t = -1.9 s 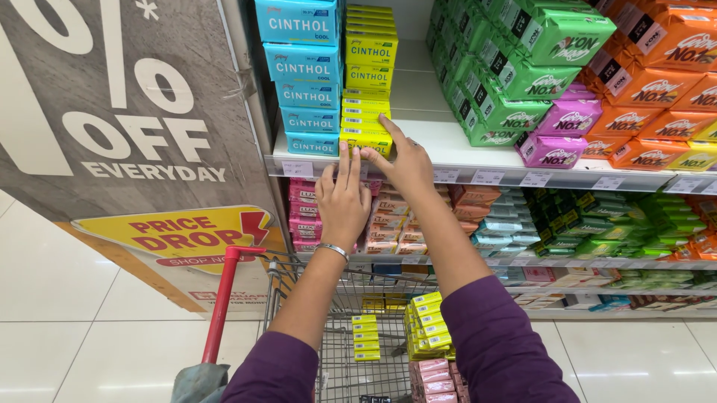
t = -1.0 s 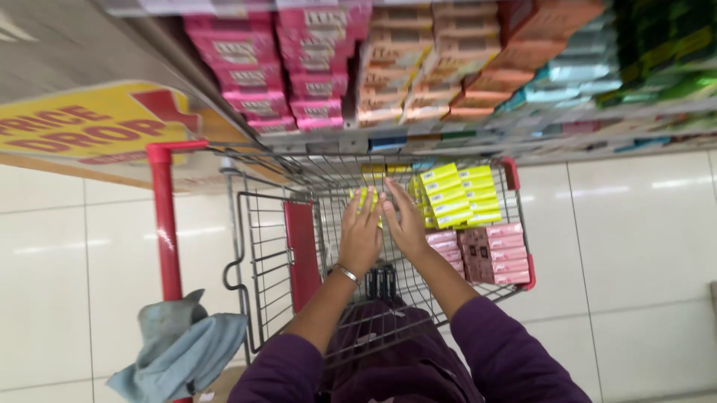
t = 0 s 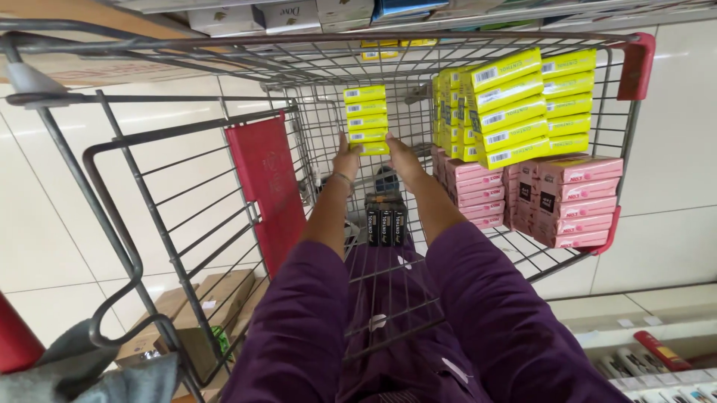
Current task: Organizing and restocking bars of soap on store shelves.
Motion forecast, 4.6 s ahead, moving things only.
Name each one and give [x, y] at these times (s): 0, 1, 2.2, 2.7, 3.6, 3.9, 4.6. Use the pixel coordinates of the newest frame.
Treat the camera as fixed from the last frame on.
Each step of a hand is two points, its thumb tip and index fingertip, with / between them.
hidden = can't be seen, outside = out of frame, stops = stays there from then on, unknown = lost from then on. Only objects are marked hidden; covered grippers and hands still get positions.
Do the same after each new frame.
yellow Cinthol soap multipack: [366, 120] [363, 219] [351, 248] [352, 253] outside hidden hidden
left hand: [362, 147]/[339, 133] [348, 218]/[342, 206] [330, 228]/[331, 222] [328, 230]/[333, 224] outside unknown
right hand: [389, 135]/[383, 139] [381, 217]/[370, 209] [370, 247]/[357, 240] [370, 248]/[358, 239] outside/[383, 399] unknown

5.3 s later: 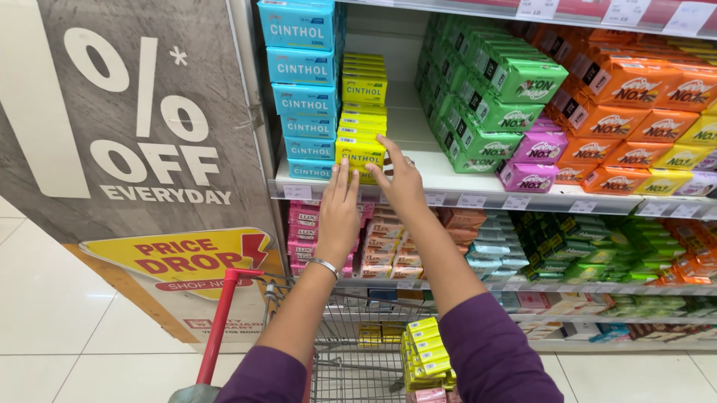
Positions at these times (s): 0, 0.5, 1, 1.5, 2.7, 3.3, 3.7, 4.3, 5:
yellow Cinthol soap multipack: [361, 154] [384, 178] stops
yellow Cinthol soap multipack: [429, 347] [429, 347] [429, 347] [425, 342] [385, 395] outside outside outside [358, 311]
left hand: [348, 197]/[354, 169] [362, 232]/[366, 199] [408, 356]/[414, 324] [424, 384]/[410, 353] [374, 389]/[370, 379] [349, 396]/[353, 399] [346, 396]/[350, 399] [344, 393]/[348, 395] [341, 317]/[349, 311]
right hand: [367, 167]/[381, 137] [375, 201]/[389, 163] [420, 331]/[423, 310] [433, 361]/[451, 344] [402, 388]/[394, 383] [374, 391]/[368, 391] [370, 391]/[366, 394] [369, 387]/[364, 388] [381, 317]/[374, 306]

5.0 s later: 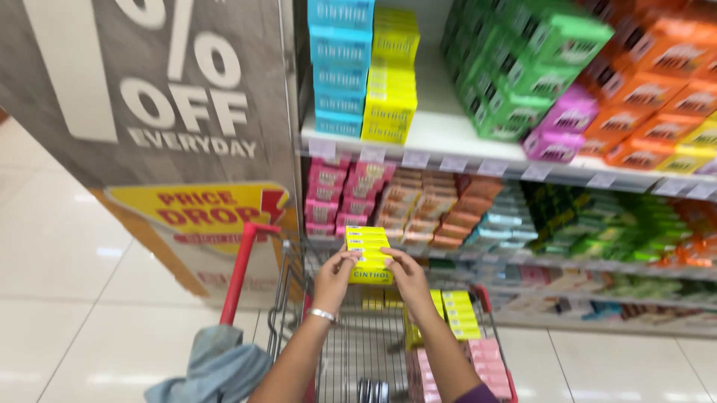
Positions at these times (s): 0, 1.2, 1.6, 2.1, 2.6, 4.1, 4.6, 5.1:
yellow Cinthol soap multipack: [367, 254] [404, 80] stops
yellow Cinthol soap multipack: [431, 308] [431, 308] [431, 308] [431, 308] [431, 308] [387, 344] [366, 373] [362, 369]
left hand: [351, 259]/[358, 255] [387, 109]/[397, 76] [389, 111]/[395, 76] [404, 198]/[417, 164] [419, 331]/[430, 308] [373, 347]/[376, 348] [353, 370]/[352, 380] [350, 365]/[351, 376]
right hand: [389, 261]/[382, 252] [403, 109]/[419, 77] [402, 107]/[420, 76] [413, 187]/[418, 158] [434, 322]/[438, 304] [401, 347]/[404, 335] [379, 360]/[373, 361] [377, 357]/[371, 358]

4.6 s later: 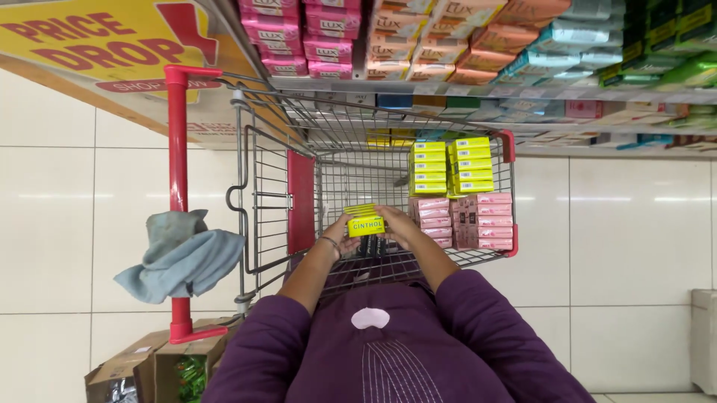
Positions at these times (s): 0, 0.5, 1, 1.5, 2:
yellow Cinthol soap multipack: [364, 221] [361, 217] [363, 167] outside hidden
left hand: [351, 216]/[352, 222] [349, 212]/[350, 219] [345, 172]/[350, 170] outside unknown
right hand: [378, 209]/[372, 208] [375, 208]/[370, 206] [385, 170]/[378, 161] [469, 17]/outside unknown

